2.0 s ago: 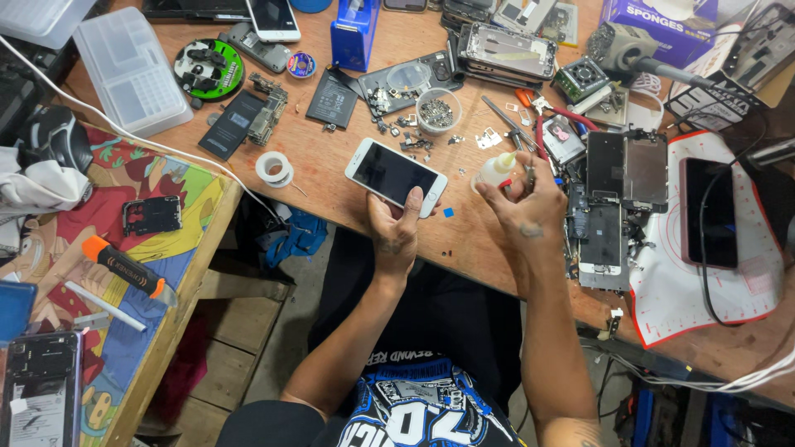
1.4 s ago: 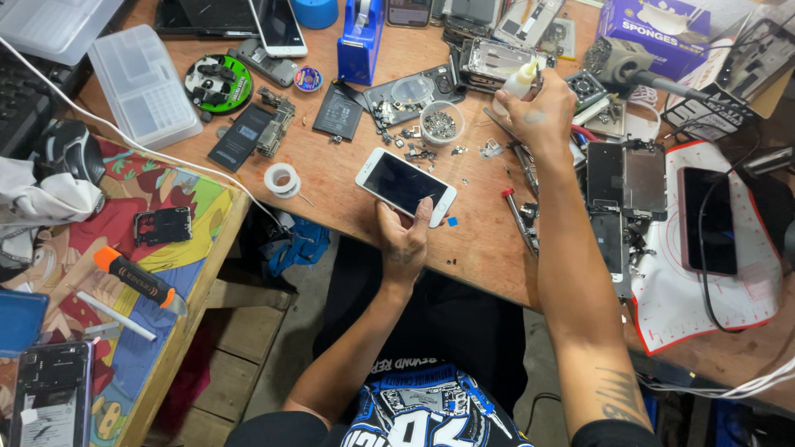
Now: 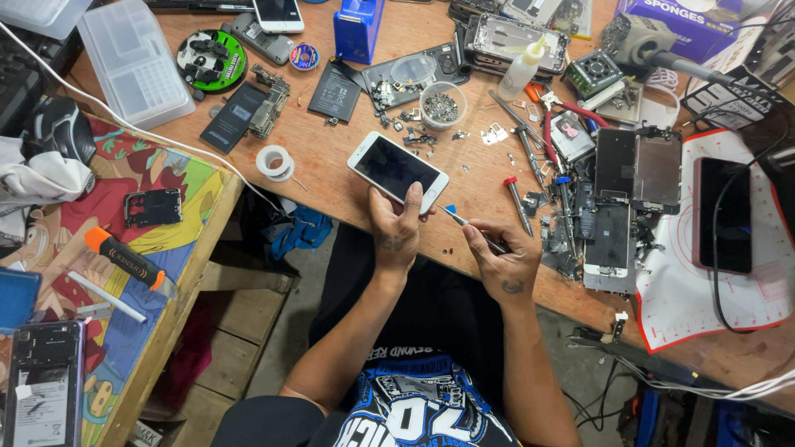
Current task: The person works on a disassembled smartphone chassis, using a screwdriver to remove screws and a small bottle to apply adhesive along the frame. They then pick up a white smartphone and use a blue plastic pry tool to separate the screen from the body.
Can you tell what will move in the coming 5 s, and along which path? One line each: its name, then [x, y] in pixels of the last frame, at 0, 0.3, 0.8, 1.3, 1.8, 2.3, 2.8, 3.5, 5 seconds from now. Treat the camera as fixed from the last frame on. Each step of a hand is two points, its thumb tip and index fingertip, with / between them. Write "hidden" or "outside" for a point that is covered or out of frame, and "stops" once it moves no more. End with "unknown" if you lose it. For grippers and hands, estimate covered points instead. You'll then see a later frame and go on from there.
silver screwdriver with yellow cap: [475, 231] [476, 231] [472, 230] [472, 230] [478, 232] [476, 231] [478, 230] [481, 230] [484, 136]
right hand: [469, 228]/[475, 224] [470, 227]/[476, 223] [476, 222]/[477, 230] [476, 224]/[477, 228] [468, 231]/[473, 225] [470, 232]/[467, 230] [473, 234]/[479, 220] [475, 235]/[478, 219] [468, 143]/[469, 148]

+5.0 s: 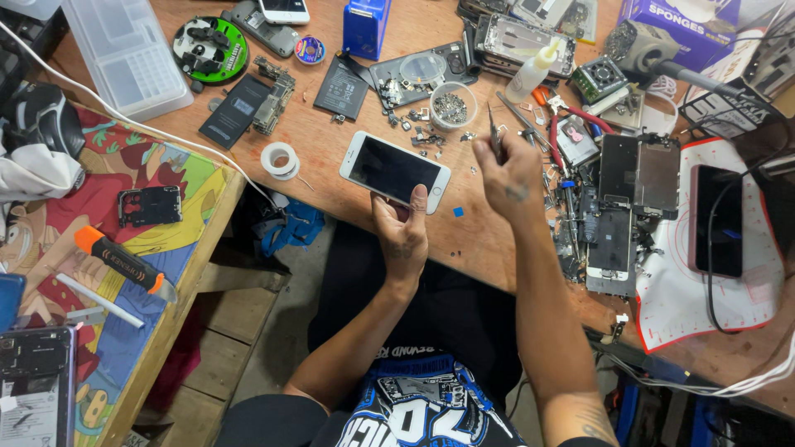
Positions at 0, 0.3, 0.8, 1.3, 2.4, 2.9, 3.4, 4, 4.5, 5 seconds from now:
white smartphone: [395, 171] [394, 172] [397, 171] [402, 170] [406, 169] stops
silver screwdriver with yellow cap: [496, 137] [479, 94] [491, 174] [488, 222] [490, 218] [492, 218] [495, 223] [495, 222] [500, 226] [507, 223]
right hand: [479, 143]/[479, 148] [469, 98]/[471, 102] [493, 189]/[494, 176] [481, 218]/[487, 212] [490, 213]/[489, 215] [490, 217]/[489, 209] [485, 231]/[494, 211] [489, 228]/[495, 206] [487, 234]/[491, 218] [494, 230]/[501, 220]

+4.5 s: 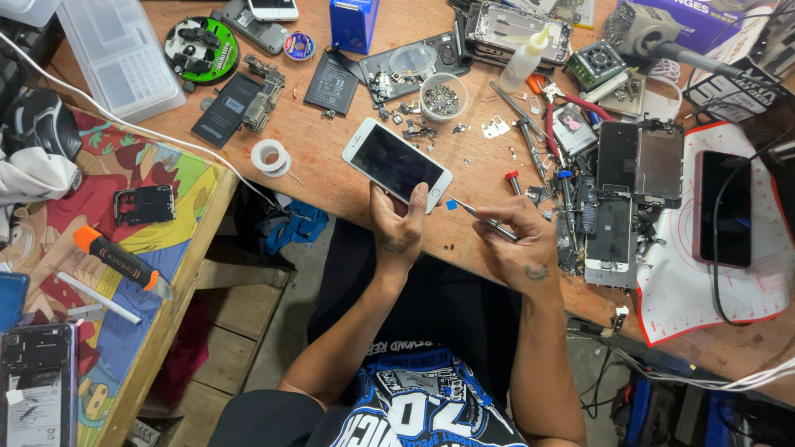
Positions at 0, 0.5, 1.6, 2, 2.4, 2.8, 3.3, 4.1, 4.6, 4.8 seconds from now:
white smartphone: [397, 165] [393, 168] [392, 171] [393, 171] [396, 168] [405, 165] [468, 170] [467, 192] [468, 200] [465, 202]
silver screwdriver with yellow cap: [487, 221] [494, 218] [451, 146] [467, 155] [458, 202] [469, 207] [483, 212] stops
left hand: [424, 186]/[408, 172] [420, 187]/[402, 171] [419, 191]/[403, 177] [420, 193]/[405, 181] [417, 190]/[404, 171] [423, 191]/[416, 176] [440, 207]/[439, 210] [423, 203]/[437, 187] [432, 217]/[442, 204] [429, 219]/[442, 205]
right hand: [476, 230]/[480, 213] [483, 226]/[490, 215] [470, 158]/[460, 108] [479, 163]/[486, 144] [465, 207]/[478, 200] [449, 203]/[452, 190] [514, 151]/[521, 133] [459, 231]/[468, 144] [472, 235]/[460, 154] [471, 234]/[458, 159]

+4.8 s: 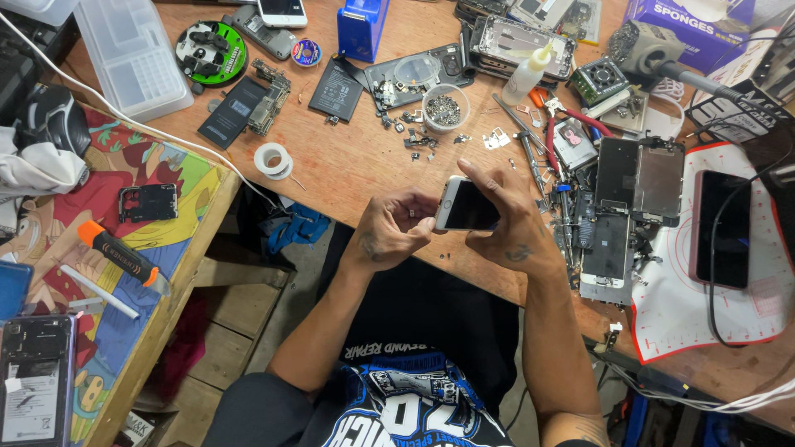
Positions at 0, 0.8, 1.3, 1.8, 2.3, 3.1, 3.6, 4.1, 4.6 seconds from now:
white smartphone: [468, 205] [464, 212] [463, 215] [450, 170] [455, 183] [452, 183] [451, 184] [459, 175] [459, 177]
left hand: [432, 221]/[445, 208] [431, 228]/[447, 188] [425, 228]/[443, 186] [420, 205]/[416, 159] [434, 218]/[432, 171] [430, 206]/[428, 183] [419, 206]/[422, 193] [441, 220]/[432, 195] [452, 224]/[441, 202]
right hand: [473, 238]/[462, 163] [472, 243]/[449, 168] [465, 245]/[452, 178] [448, 214]/[462, 174] [447, 229]/[446, 189] [451, 242]/[451, 192] [447, 240]/[440, 205] [449, 224]/[476, 180] [455, 220]/[472, 185]

